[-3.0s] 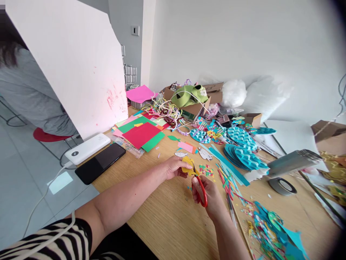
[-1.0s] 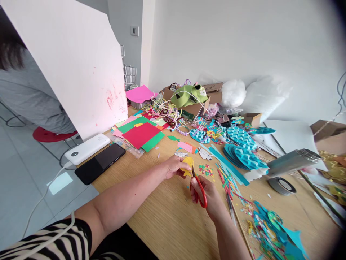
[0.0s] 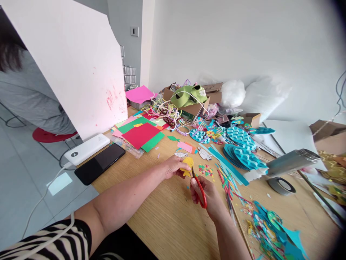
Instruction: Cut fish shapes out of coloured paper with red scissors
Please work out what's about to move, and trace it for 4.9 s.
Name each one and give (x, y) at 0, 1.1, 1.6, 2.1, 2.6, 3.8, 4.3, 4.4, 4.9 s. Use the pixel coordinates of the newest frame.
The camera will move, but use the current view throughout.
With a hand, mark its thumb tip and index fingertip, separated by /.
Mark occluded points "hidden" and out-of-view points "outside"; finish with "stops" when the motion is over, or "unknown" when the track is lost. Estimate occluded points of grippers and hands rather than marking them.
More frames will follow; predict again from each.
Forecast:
red scissors: (198, 188) (198, 188) (199, 188) (199, 188) (201, 186) (221, 147) stops
yellow paper piece: (188, 166) (188, 167) (188, 167) (188, 167) (190, 166) (208, 131) stops
left hand: (192, 170)/(190, 168) (192, 170)/(191, 168) (192, 170)/(191, 169) (192, 170)/(192, 169) (194, 165)/(192, 168) (213, 129)/(208, 134) (213, 131)/(211, 134) stops
right hand: (188, 179)/(193, 188) (187, 179)/(194, 188) (188, 179)/(193, 188) (189, 178)/(194, 188) (193, 175)/(195, 186) (214, 138)/(212, 149) (212, 139)/(211, 150) (212, 139)/(211, 151) (214, 138)/(211, 149)

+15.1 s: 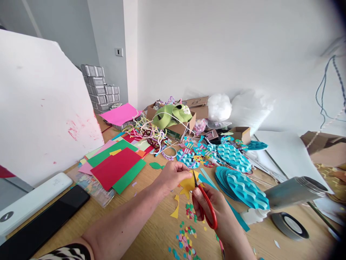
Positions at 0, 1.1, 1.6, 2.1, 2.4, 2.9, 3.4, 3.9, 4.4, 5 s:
red scissors: (203, 199) (203, 199) (203, 199) (204, 199) (204, 199) (204, 201) (206, 203) stops
right hand: (189, 187)/(196, 198) (189, 187)/(197, 200) (190, 186)/(196, 199) (189, 187)/(198, 199) (190, 186)/(198, 199) (191, 189)/(196, 200) (190, 196)/(200, 203) (190, 197)/(202, 204) (190, 196)/(203, 205) (193, 192)/(202, 204)

